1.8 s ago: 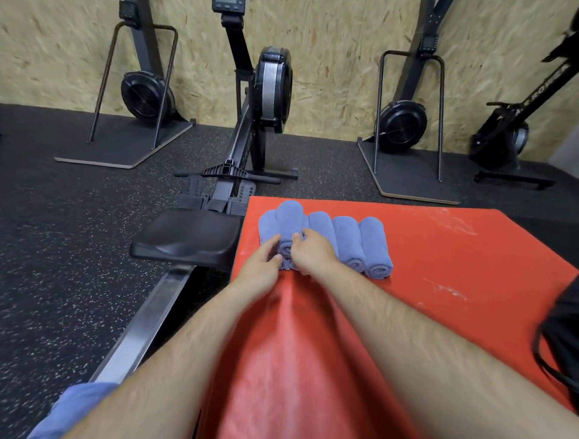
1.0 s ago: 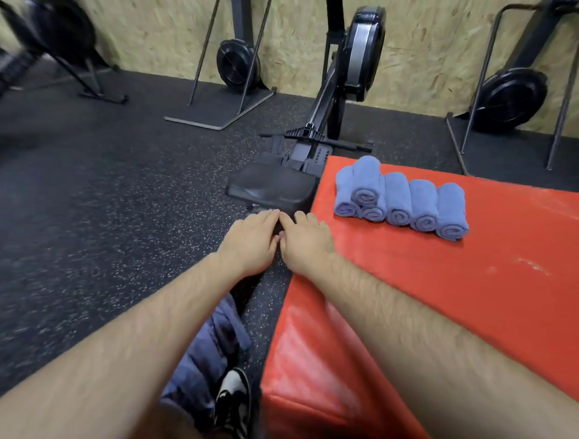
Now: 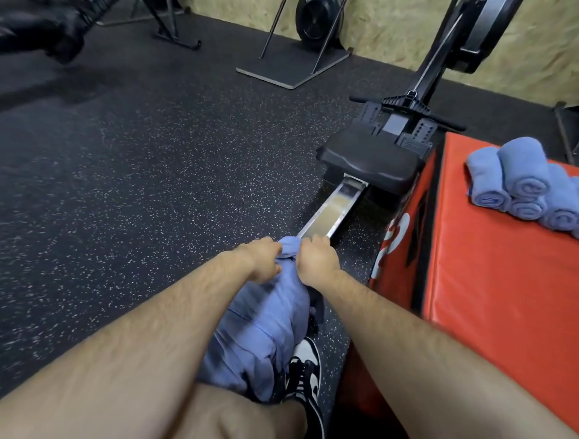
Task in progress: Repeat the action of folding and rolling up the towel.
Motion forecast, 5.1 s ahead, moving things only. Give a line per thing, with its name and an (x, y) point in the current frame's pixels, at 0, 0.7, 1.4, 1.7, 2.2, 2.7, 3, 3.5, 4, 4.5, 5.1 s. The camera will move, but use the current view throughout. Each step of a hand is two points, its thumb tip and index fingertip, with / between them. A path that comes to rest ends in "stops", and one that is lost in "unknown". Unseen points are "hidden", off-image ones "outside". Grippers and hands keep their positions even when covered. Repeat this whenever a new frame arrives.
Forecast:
blue microfiber towel: (271, 303) (461, 212) outside outside outside outside outside outside outside outside hidden
left hand: (279, 265)/(275, 255) (500, 119)/(506, 110) outside (552, 264)/(536, 264) (564, 255)/(557, 253) outside/(572, 236) outside outside outside outside unknown
right hand: (300, 255)/(306, 245) (512, 118)/(524, 120) outside outside outside outside outside outside unknown

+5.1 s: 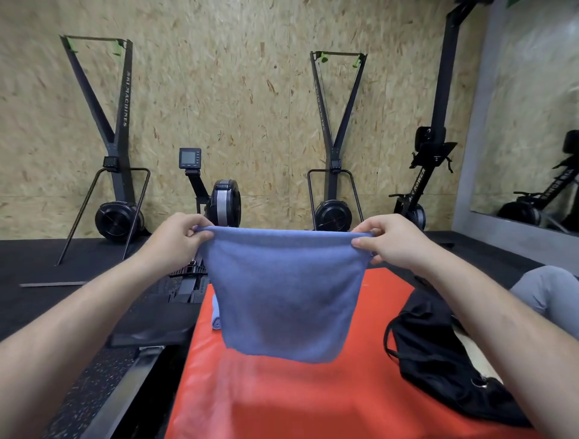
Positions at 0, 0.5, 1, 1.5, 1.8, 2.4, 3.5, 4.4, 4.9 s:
blue microfiber towel: (285, 291) (285, 326) (286, 303) (287, 371) (287, 368) (287, 397) (289, 411) (287, 395) (287, 374)
left hand: (209, 231)/(214, 237) (226, 249)/(224, 256) (229, 291)/(230, 295) (235, 371)/(229, 391) (264, 376)/(263, 373) (282, 412)/(276, 393) (243, 351)/(242, 353) (244, 337)/(242, 338) (234, 323)/(233, 322)
right hand: (356, 243)/(352, 241) (344, 253)/(345, 258) (343, 299)/(342, 300) (345, 388)/(352, 402) (320, 380)/(318, 368) (299, 419)/(304, 388) (325, 346)/(326, 340) (324, 329)/(325, 331) (342, 322)/(336, 317)

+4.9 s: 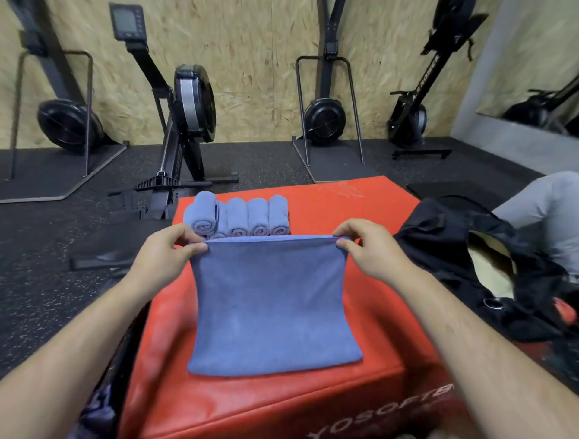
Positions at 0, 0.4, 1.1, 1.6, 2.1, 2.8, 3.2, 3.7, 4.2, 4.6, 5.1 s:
blue microfiber towel: (274, 305) (276, 262) (281, 279) (275, 220) (281, 306) (281, 323) (281, 307) (281, 302) (280, 303) (278, 303) (282, 296)
left hand: (204, 249)/(201, 248) (188, 182)/(188, 180) (154, 125)/(149, 140) (190, 182)/(191, 187) (208, 324)/(206, 328) (215, 300)/(212, 305) (219, 278)/(219, 282) (230, 278)/(225, 271) (257, 295)/(254, 276) (244, 293)/(235, 274) (272, 294)/(277, 284)
right hand: (342, 245)/(336, 239) (367, 181)/(364, 185) (404, 138)/(400, 144) (368, 191)/(364, 192) (361, 321)/(359, 322) (353, 299)/(351, 299) (338, 273)/(335, 276) (328, 268)/(330, 258) (304, 292)/(309, 272) (313, 287)/(320, 267) (270, 303)/(281, 291)

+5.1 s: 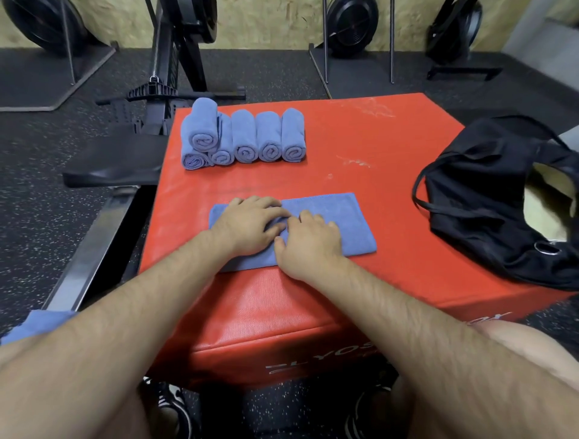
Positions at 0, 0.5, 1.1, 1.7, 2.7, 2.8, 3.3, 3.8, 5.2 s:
blue microfiber towel: (294, 226) (279, 229) (279, 234) (280, 231) (279, 225) (280, 229) (279, 225) (279, 234) (283, 236)
left hand: (284, 224)/(288, 213) (267, 235)/(260, 230) (259, 301)/(255, 279) (259, 292)/(255, 271) (248, 263)/(257, 252) (246, 261)/(255, 252) (255, 254)/(258, 247) (249, 250)/(253, 245) (266, 247)/(265, 222)
right hand: (281, 233)/(294, 221) (296, 233)/(292, 217) (305, 300)/(301, 276) (318, 269)/(305, 261) (321, 261)/(312, 251) (321, 261)/(312, 250) (317, 256)/(310, 251) (319, 251)/(308, 245) (310, 249)/(305, 225)

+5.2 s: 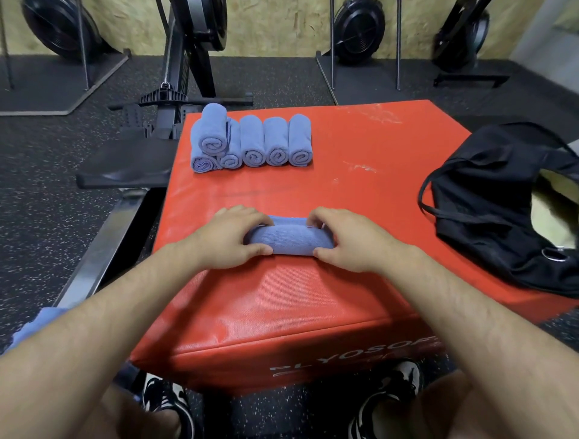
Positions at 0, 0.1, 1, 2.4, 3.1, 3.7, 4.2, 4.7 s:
blue microfiber towel: (289, 238) (290, 245) (286, 206) (243, 133) (237, 117) (238, 127) stops
left hand: (272, 249)/(272, 225) (272, 247)/(271, 232) (276, 225)/(275, 193) (245, 154)/(235, 139) (231, 136)/(223, 118) (189, 169)/(190, 154) (72, 300)/(71, 277) (43, 349)/(46, 333)
right hand: (316, 252)/(311, 228) (319, 250)/(314, 233) (302, 219)/(302, 192) (256, 159)/(263, 140) (242, 127)/(249, 121) (190, 162)/(193, 155) (75, 296)/(77, 275) (53, 343)/(66, 326)

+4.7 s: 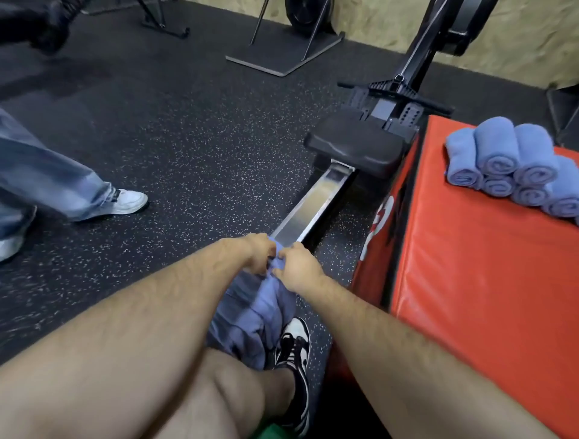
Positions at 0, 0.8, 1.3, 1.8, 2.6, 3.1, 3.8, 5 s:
blue microfiber towel: (262, 303) (335, 197) (549, 223) outside outside (574, 286) outside outside
left hand: (265, 271)/(267, 259) (322, 167)/(337, 165) (504, 179)/(499, 178) (552, 241)/(529, 240) (557, 212)/(548, 201) (508, 237)/(517, 241) outside outside
right hand: (272, 271)/(280, 261) (347, 170)/(358, 170) outside outside outside outside outside unknown

